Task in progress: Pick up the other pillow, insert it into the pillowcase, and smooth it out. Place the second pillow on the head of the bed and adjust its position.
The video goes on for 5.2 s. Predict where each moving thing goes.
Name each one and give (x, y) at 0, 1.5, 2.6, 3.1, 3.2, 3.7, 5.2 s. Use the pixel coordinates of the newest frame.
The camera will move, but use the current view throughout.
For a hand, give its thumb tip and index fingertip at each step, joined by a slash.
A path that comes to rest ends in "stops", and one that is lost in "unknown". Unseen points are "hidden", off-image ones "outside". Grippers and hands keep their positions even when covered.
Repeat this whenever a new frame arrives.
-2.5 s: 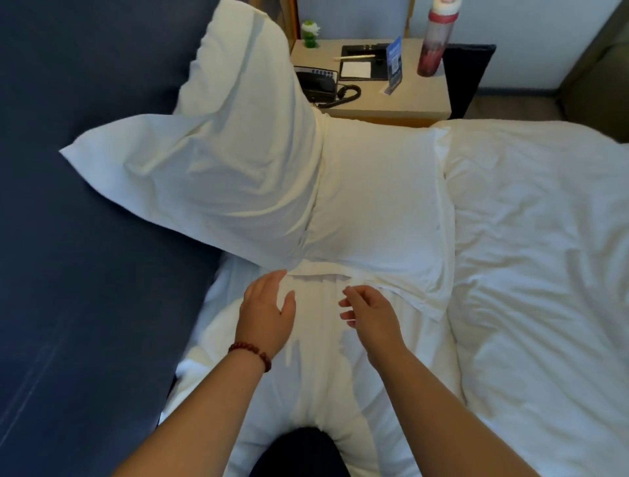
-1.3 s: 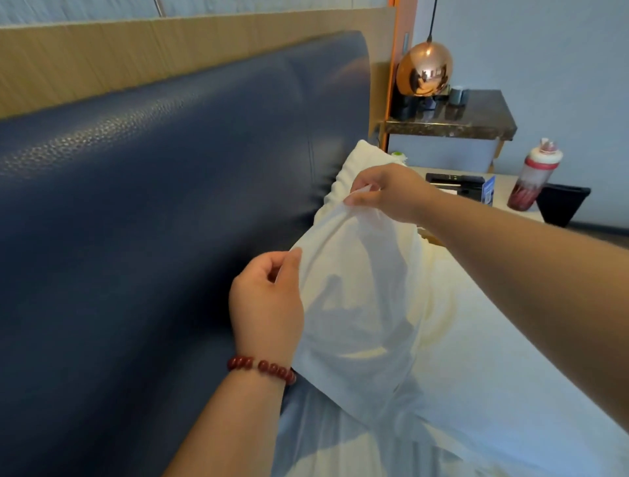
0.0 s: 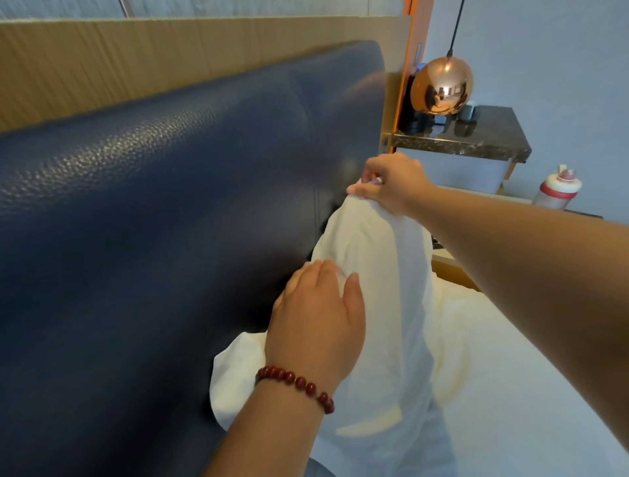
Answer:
white pillow: (428, 369) (435, 372) (388, 283) stops
left hand: (354, 276)/(337, 280) (379, 328)/(348, 280) unknown
right hand: (345, 184)/(363, 185) (438, 235)/(427, 230) unknown

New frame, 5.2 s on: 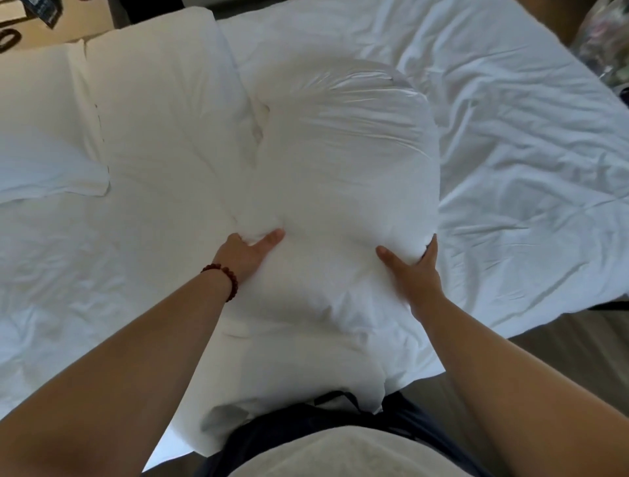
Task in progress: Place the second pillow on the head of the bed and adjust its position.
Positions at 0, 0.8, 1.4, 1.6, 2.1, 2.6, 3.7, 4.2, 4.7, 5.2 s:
white pillow: (334, 236) (267, 311) outside outside outside outside outside outside outside outside
left hand: (280, 226)/(246, 238) (69, 312)/(48, 342) unknown
right hand: (377, 244)/(430, 230) (327, 233)/(363, 168) unknown

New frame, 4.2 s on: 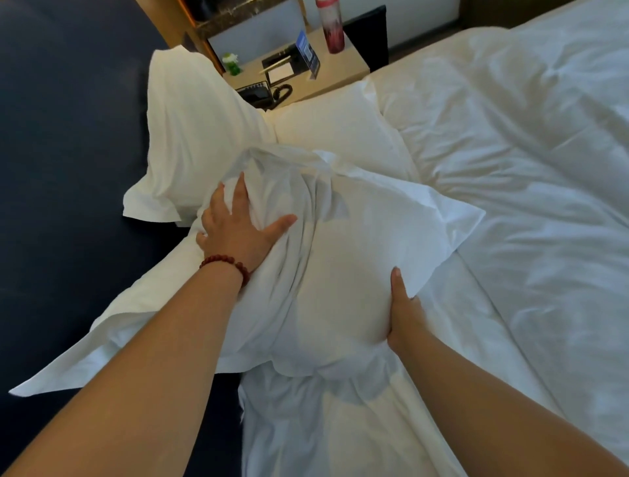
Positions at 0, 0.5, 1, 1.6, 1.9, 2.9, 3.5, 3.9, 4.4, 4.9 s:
white pillow: (300, 270) (336, 310) (343, 314) (328, 362) (324, 419) (292, 408) (324, 388) (342, 381) (369, 395) (369, 408)
left hand: (292, 214)/(239, 174) (283, 248)/(246, 227) (294, 278)/(241, 262) (206, 294)/(169, 311) (152, 363)/(106, 388) (362, 360)/(329, 318) (343, 350)/(314, 317) (402, 333)/(363, 304) (506, 364)/(461, 321) (533, 453)/(483, 394)
right hand: (393, 266)/(391, 279) (425, 251)/(446, 260) (493, 281)/(470, 309) (505, 296)/(505, 316) (508, 311)/(527, 315) (437, 366)/(438, 316) (504, 313)/(500, 321) (545, 328)/(544, 344) (584, 404)/(598, 428) outside/(607, 476)

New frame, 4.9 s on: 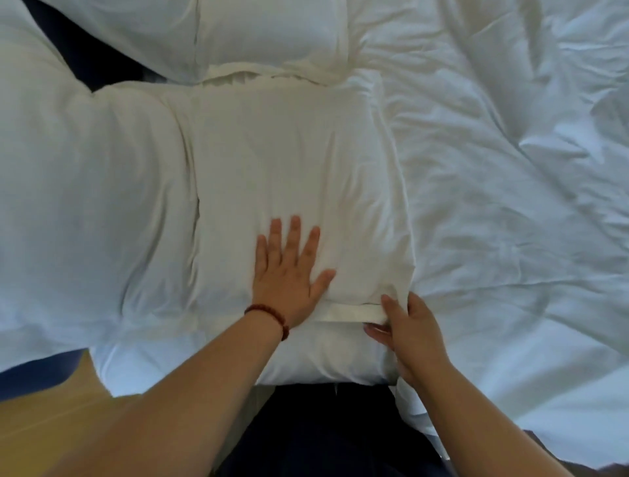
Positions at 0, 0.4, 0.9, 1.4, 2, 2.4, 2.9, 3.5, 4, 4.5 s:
white pillow: (197, 207) (174, 213) (149, 228) (149, 228) (154, 209) (142, 189) (139, 224) (129, 188) (123, 182) (133, 172)
left hand: (330, 268)/(313, 226) (301, 305)/(301, 268) (167, 357)/(150, 315) (47, 369)/(11, 353) outside outside/(15, 305) outside outside outside outside
right hand: (384, 296)/(382, 295) (406, 326)/(416, 336) (237, 368)/(248, 328) (171, 387)/(182, 358) (39, 324)/(47, 246) (36, 249)/(57, 203) outside outside outside outside

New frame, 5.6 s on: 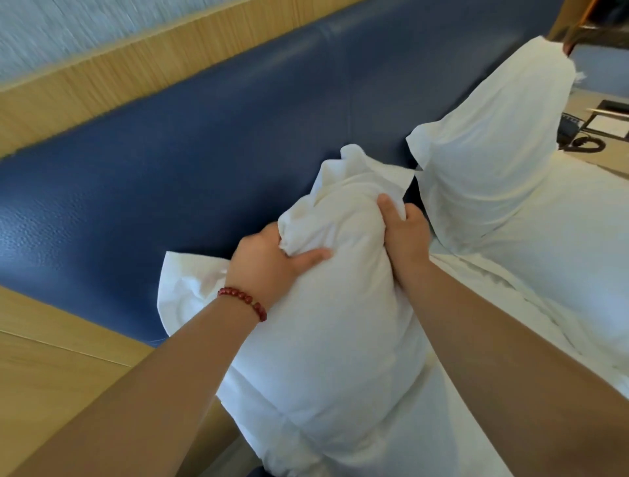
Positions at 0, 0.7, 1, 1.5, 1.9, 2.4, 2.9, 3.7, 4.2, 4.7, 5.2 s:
white pillow: (383, 359) (381, 357) (389, 353) (395, 341) (385, 345) (389, 341) (390, 339) (386, 332) (384, 325) (385, 334) (378, 335)
left hand: (332, 248)/(299, 236) (279, 239)/(266, 268) (255, 234)/(258, 261) (212, 260)/(200, 288) (194, 264)/(196, 286) (185, 273)/(181, 299) (213, 257)/(217, 259) (223, 246)/(223, 250) (346, 230)/(328, 205) (395, 179)/(389, 170) (398, 173)/(378, 187)
right hand: (383, 195)/(391, 221) (294, 224)/(290, 216) (301, 214)/(315, 210) (297, 187)/(329, 190) (319, 185)/(351, 188) (371, 157)/(372, 164) (378, 158)/(380, 162) (395, 139)/(396, 157) (418, 140)/(395, 158) (402, 214)/(397, 217) (403, 211)/(396, 218)

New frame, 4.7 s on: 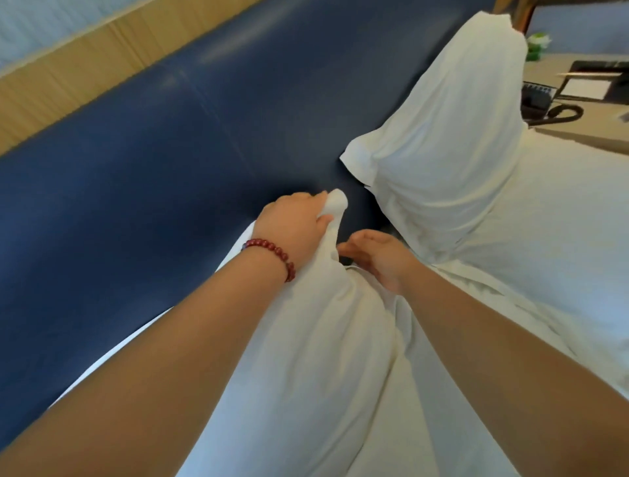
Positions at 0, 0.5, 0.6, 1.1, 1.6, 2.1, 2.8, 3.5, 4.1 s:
white pillow: (359, 379) (352, 378) (353, 377) (352, 376) (356, 379) (358, 375) (357, 383) (336, 384) (336, 384)
left hand: (326, 212)/(323, 199) (327, 205)/(313, 220) (326, 204)/(312, 219) (376, 242)/(373, 220) (394, 261)/(381, 246) (377, 251)/(365, 261) (421, 308)/(406, 284) (429, 408)/(415, 349) outside/(373, 443)
right hand: (352, 242)/(346, 247) (350, 240)/(343, 249) (350, 247)/(343, 245) (362, 249)/(369, 265) (405, 296)/(409, 305) (452, 310)/(464, 324) (533, 384)/(553, 376) outside outside

